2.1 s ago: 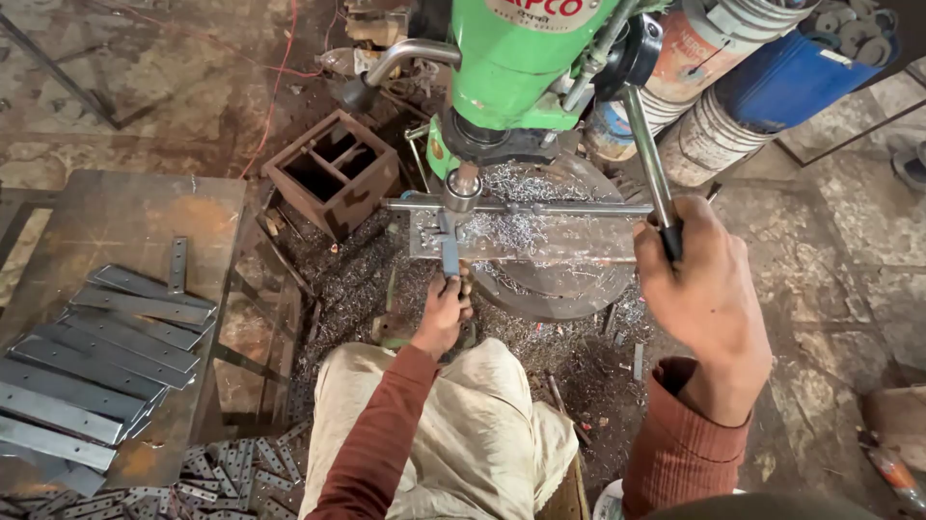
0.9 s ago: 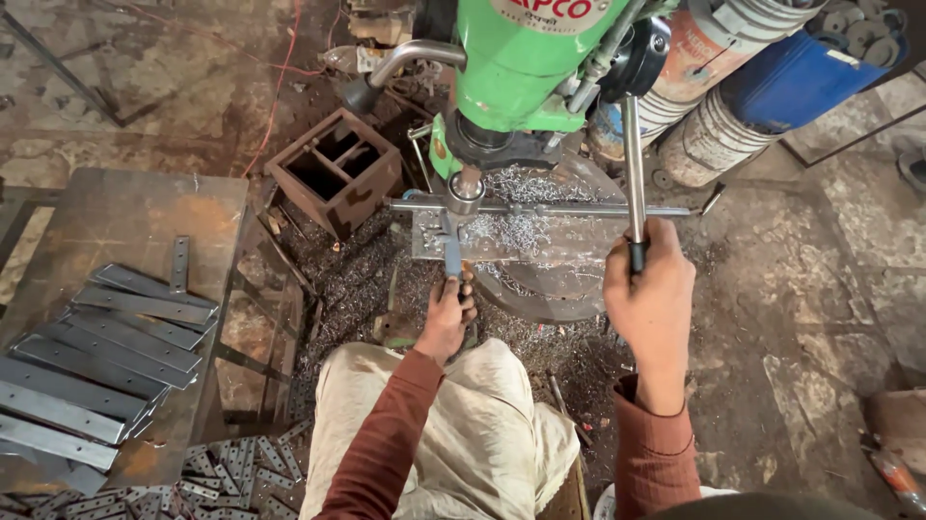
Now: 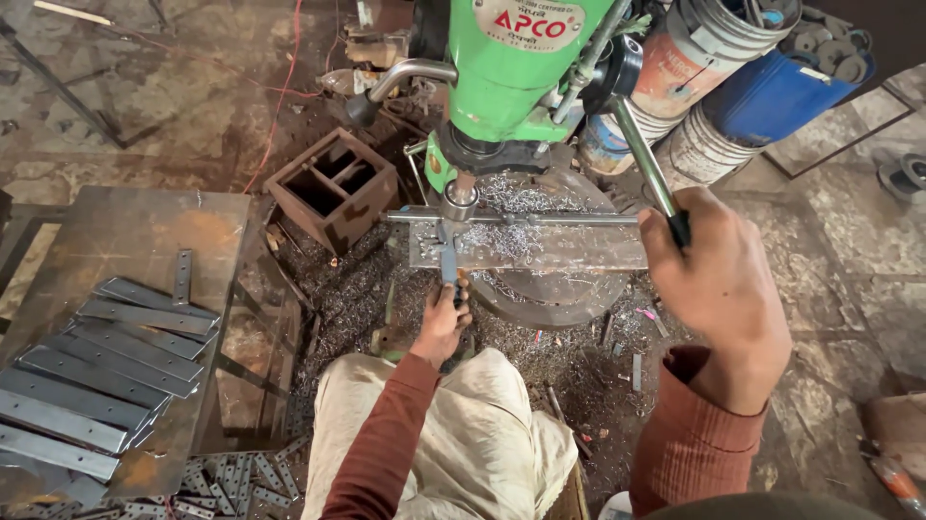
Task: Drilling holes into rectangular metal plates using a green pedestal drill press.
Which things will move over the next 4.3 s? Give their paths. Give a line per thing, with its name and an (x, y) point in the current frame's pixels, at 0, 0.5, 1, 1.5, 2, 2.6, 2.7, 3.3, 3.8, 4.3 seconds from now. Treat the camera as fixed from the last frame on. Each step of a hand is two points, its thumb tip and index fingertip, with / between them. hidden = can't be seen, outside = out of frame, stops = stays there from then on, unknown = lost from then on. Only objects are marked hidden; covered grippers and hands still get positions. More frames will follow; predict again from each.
drill press feed lever with black grip: (650, 169) (618, 187) (616, 183) (636, 173) (637, 173) (637, 170) (637, 172) (638, 175) (637, 173) (628, 167)
rectangular steel plate: (449, 270) (450, 268) (449, 268) (448, 270) (448, 270) (455, 312) (456, 319) (458, 336) (448, 354) (426, 373)
left hand: (450, 283)/(462, 282) (451, 283)/(463, 283) (452, 283)/(463, 280) (452, 280)/(465, 283) (452, 281)/(466, 282) (455, 329)/(467, 335) (453, 340)/(468, 348) (450, 366)/(473, 376) (436, 380)/(460, 374) (423, 396)/(444, 387)
right hand: (650, 217)/(671, 228) (611, 240)/(621, 241) (610, 237)/(620, 235) (635, 222)/(650, 220) (637, 218)/(652, 224) (635, 216)/(656, 219) (636, 218)/(654, 219) (638, 223)/(650, 231) (634, 226)/(649, 232) (629, 221)/(644, 223)

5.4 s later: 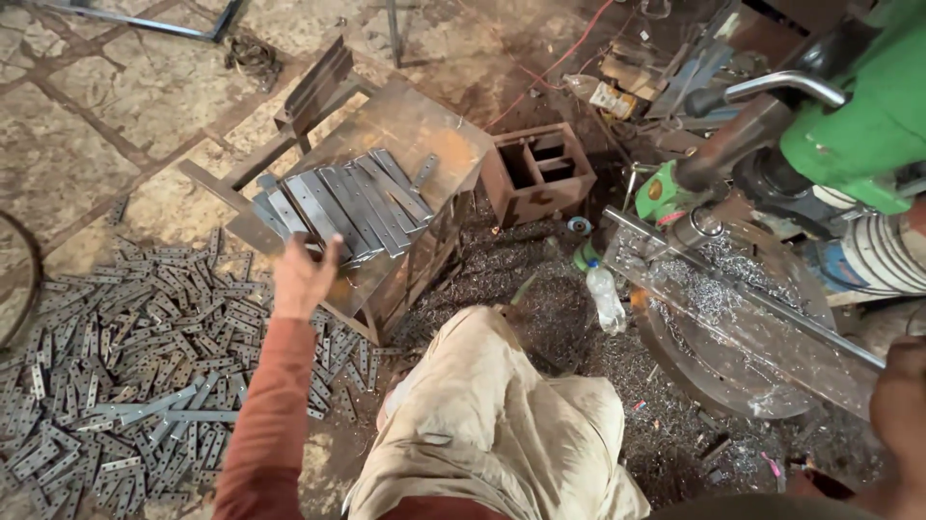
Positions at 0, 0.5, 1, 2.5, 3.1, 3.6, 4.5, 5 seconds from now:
drill press feed lever with black grip: hidden outside outside outside (890, 294) (900, 293) outside outside
rectangular steel plate: (318, 215) (285, 221) (581, 323) (630, 281) (632, 277) (627, 277) (620, 299) (635, 345)
left hand: (332, 236)/(313, 241) (280, 236)/(271, 235) (543, 345)/(542, 324) (609, 300)/(617, 302) (609, 296)/(618, 300) (605, 296)/(613, 300) (593, 328)/(590, 332) (590, 352)/(587, 344)

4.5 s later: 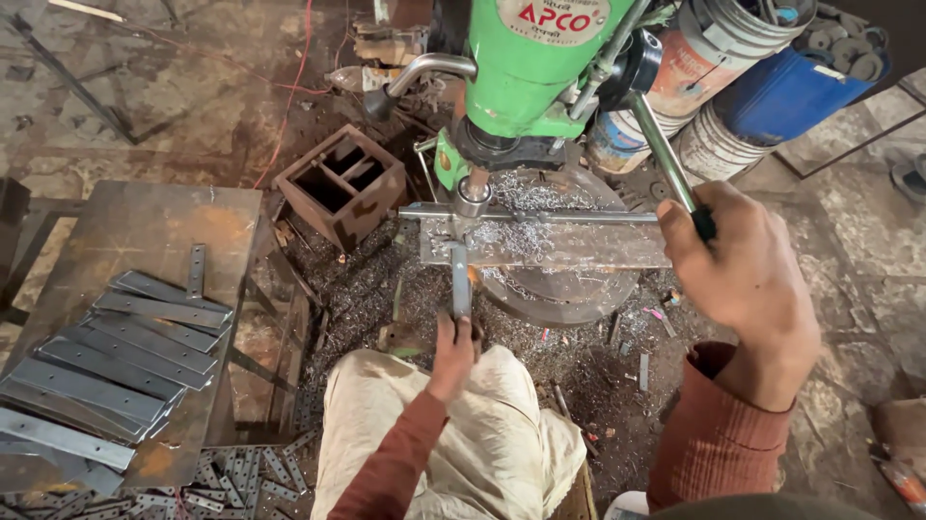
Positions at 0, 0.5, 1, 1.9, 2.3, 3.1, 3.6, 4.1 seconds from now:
drill press feed lever with black grip: (671, 165) (673, 171) (665, 170) (668, 171) (662, 169) (633, 184) (632, 185) (678, 149)
rectangular steel plate: (460, 290) (465, 346) (464, 393) (462, 279) (461, 267) stops
left hand: (468, 317)/(468, 322) (459, 354)/(454, 348) (469, 418)/(465, 405) (468, 298)/(473, 292) (465, 281)/(472, 282) stops
right hand: (671, 209)/(685, 211) (668, 220)/(683, 221) (662, 222)/(683, 225) (664, 224)/(678, 221) (670, 227)/(677, 210) (633, 237)/(637, 243) (628, 237)/(633, 242) (702, 177)/(698, 179)

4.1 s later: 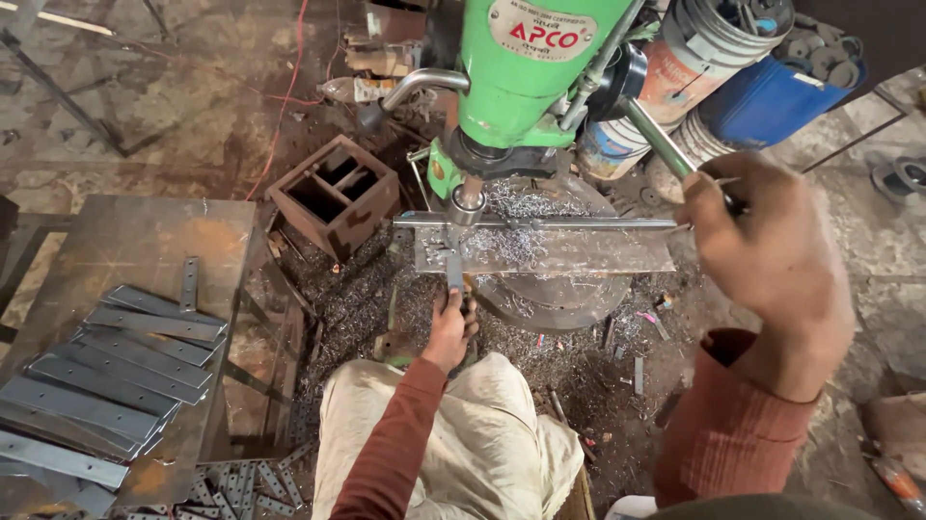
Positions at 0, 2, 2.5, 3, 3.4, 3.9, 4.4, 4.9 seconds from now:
drill press feed lever with black grip: (676, 156) hidden hidden hidden (647, 166) (642, 167) (651, 166) (649, 163)
rectangular steel plate: (454, 276) outside outside hidden hidden hidden hidden hidden
rectangular steel plate: (58, 459) (58, 459) (33, 442) (36, 430) (343, 334) (451, 297) (454, 285) (452, 272)
left hand: (457, 287)/(467, 291) outside (110, 432)/(90, 443) (67, 425)/(44, 436) (360, 368)/(359, 345) (454, 318)/(462, 304) (457, 310)/(459, 294) (460, 291)/(461, 281)

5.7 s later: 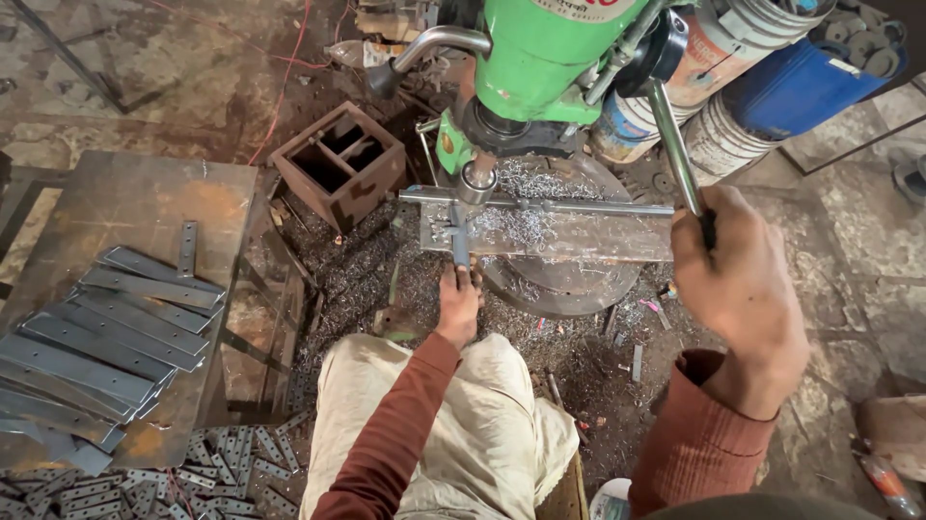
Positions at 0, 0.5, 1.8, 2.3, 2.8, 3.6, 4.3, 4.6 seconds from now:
drill press feed lever with black grip: (680, 162) (654, 174) (649, 174) (666, 162) (720, 156) (720, 163) (706, 165) (702, 165)
rectangular steel plate: (460, 248) (461, 252) (459, 250) (456, 251) (445, 338) (479, 313) (463, 256) (462, 253)
left hand: (464, 265)/(474, 263) (464, 266)/(475, 264) (464, 265)/(475, 265) (463, 267)/(469, 268) (443, 352)/(439, 344) (476, 348)/(481, 350) (471, 277)/(477, 278) (469, 271)/(476, 272)
right hand: (686, 220)/(689, 214) (645, 230)/(651, 235) (643, 233)/(644, 234) (674, 215)/(678, 210) (745, 192)/(744, 181) (737, 205)/(740, 190) (720, 213)/(725, 202) (715, 218)/(717, 219)

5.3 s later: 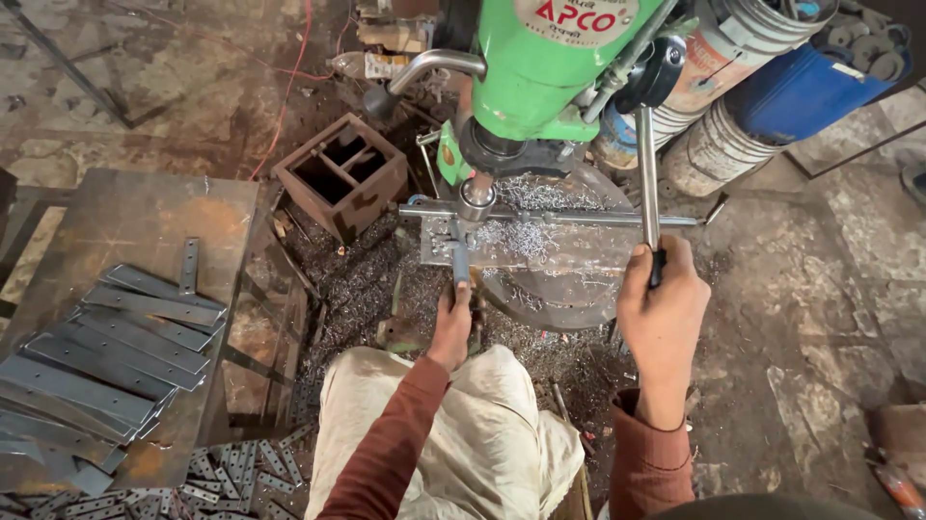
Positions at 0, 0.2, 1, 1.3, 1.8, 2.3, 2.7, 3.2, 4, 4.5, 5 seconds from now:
drill press feed lever with black grip: (650, 194) (650, 193) (680, 181) (647, 193) (668, 185) (701, 177) (687, 189) (676, 193) (672, 188) (661, 185) hidden
rectangular steel plate: (462, 267) (463, 267) (459, 266) (459, 267) (459, 268) (471, 325) (468, 351) (461, 360) (474, 380) (376, 400) outside
left hand: (464, 283)/(473, 288) (463, 283)/(476, 290) (459, 280)/(474, 290) (461, 282)/(477, 292) (462, 282)/(476, 292) (454, 356)/(475, 374) (444, 386)/(467, 410) (439, 398)/(457, 405) (446, 414)/(437, 383) (359, 443)/(369, 439) outside
right hand: (644, 246)/(649, 248) (642, 246)/(646, 245) (687, 230)/(690, 234) (642, 247)/(649, 249) (674, 233)/(680, 234) (727, 213)/(735, 207) (701, 231)/(714, 222) (687, 237)/(700, 228) (680, 240)/(682, 240) (666, 248)/(673, 250) (644, 226)/(639, 234)

